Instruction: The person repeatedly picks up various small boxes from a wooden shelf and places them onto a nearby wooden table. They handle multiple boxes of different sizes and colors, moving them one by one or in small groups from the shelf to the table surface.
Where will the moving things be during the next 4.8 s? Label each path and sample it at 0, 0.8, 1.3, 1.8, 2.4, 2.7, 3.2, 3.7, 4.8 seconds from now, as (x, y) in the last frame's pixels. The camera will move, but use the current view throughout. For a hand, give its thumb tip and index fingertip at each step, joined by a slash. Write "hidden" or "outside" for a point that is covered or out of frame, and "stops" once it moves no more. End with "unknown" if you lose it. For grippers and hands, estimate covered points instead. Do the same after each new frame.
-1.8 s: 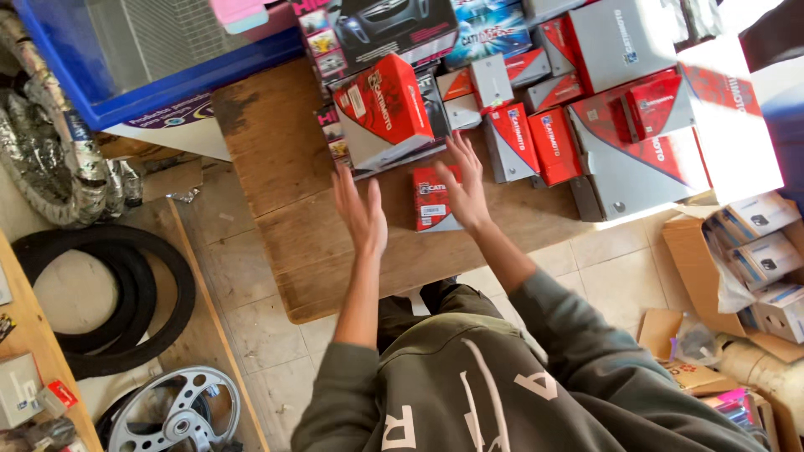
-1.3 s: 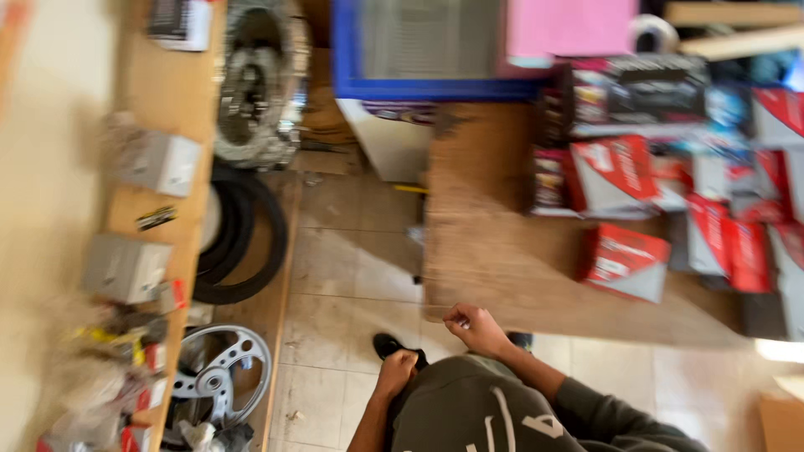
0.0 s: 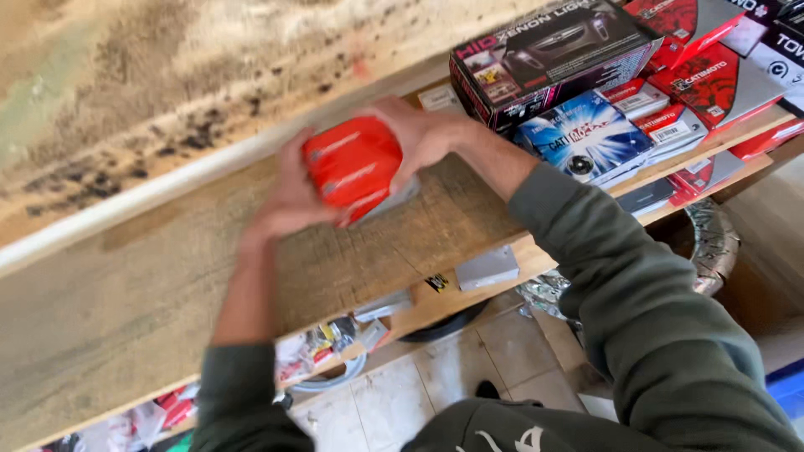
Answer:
pair of red Catimoto boxes: (358, 169) outside outside outside outside stops
small grey box with red end: (438, 98) hidden hidden hidden hidden hidden hidden (476, 98) outside
left hand: (353, 214)/(311, 129) outside outside outside outside outside outside (483, 117)/(459, 55) outside
right hand: (387, 198)/(356, 112) outside outside outside outside outside outside (529, 360)/(535, 349) outside

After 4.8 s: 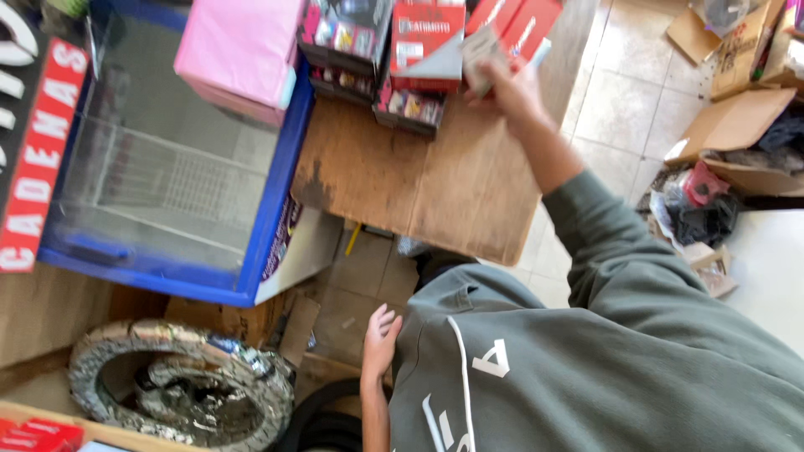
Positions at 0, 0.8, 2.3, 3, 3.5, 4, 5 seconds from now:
stack of blue and white boxes: hidden hidden outside outside (287, 382) (350, 147) hidden
left hand: (399, 320)/(386, 306) (351, 339)/(343, 332) outside outside (269, 414)/(237, 412) (348, 231)/(320, 231) outside
right hand: (479, 66)/(490, 64) (382, 156)/(374, 149) outside outside (298, 405)/(256, 343) (345, 162)/(355, 169) outside

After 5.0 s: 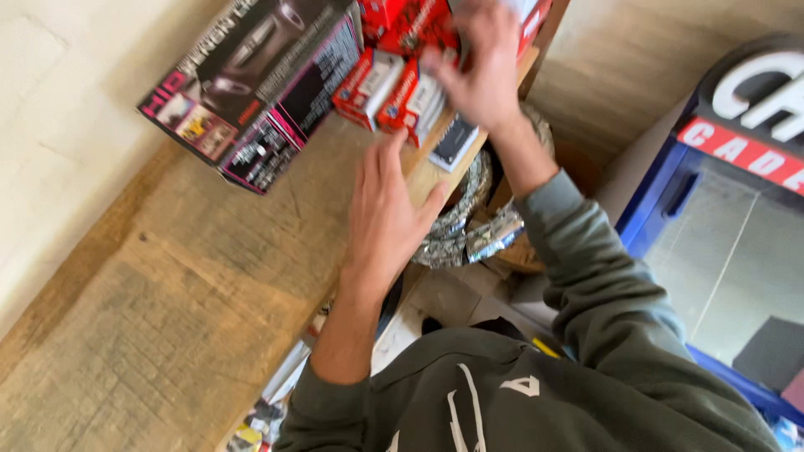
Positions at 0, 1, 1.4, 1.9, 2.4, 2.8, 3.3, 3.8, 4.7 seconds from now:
small red and grey barcode box: (368, 88) (334, 139) (333, 141) (363, 134) (560, 320) (592, 439) (666, 436) (679, 431) (706, 421)
small red and grey barcode box: (412, 103) (412, 121) (403, 130) (446, 123) (655, 368) outside outside outside outside
left hand: (439, 183)/(405, 131) (345, 156)/(326, 131) (359, 160)/(342, 134) (393, 162)/(353, 104) (569, 323)/(577, 297) (606, 450)/(621, 435) (672, 449)/(689, 427) (677, 448)/(706, 428) (695, 434)/(740, 425)
right hand: (426, 44)/(454, 16) (428, 140)/(394, 102) (409, 135)/(377, 120) (448, 168)/(420, 115) (620, 368)/(651, 357) outside (708, 436)/outside (740, 417)/(784, 438) outside

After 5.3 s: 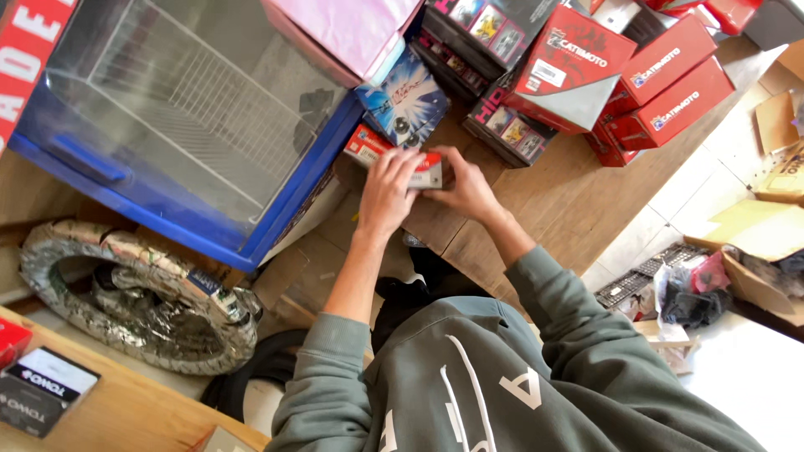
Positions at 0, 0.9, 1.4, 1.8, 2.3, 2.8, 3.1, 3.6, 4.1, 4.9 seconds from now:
small red and grey barcode box: (421, 171) hidden hidden hidden (377, 142) stops
black HID xenon light box: outside outside outside outside (217, 449) (427, 231) outside (449, 61) hidden hidden
left hand: (420, 192)/(425, 157) outside outside outside outside (378, 315)/(374, 277) (392, 274)/(381, 240) (310, 293)/(302, 281) outside outside
right hand: (420, 201)/(428, 147) (170, 435)/(160, 420) unknown

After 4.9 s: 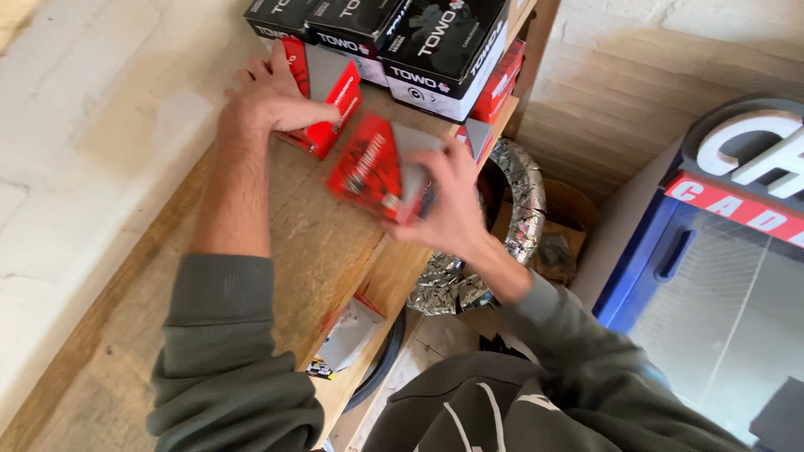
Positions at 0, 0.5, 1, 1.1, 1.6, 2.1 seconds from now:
red and grey patterned Catimoto box: (387, 169) (430, 201) (274, 86) (279, 84) (275, 92) (572, 338)
red and grey patterned Catimoto box: (317, 94) (301, 107) (263, 129) (271, 129) (276, 148) hidden
left hand: (343, 110)/(279, 48) (336, 123)/(269, 56) (178, 97)/(227, 103) (197, 77)/(249, 85) (222, 93)/(244, 84) (565, 362)/(549, 283)
right hand: (386, 229)/(410, 159) (454, 257)/(480, 183) (283, 156)/(301, 78) (279, 155)/(310, 62) (309, 121)/(343, 55) (647, 360)/(603, 321)

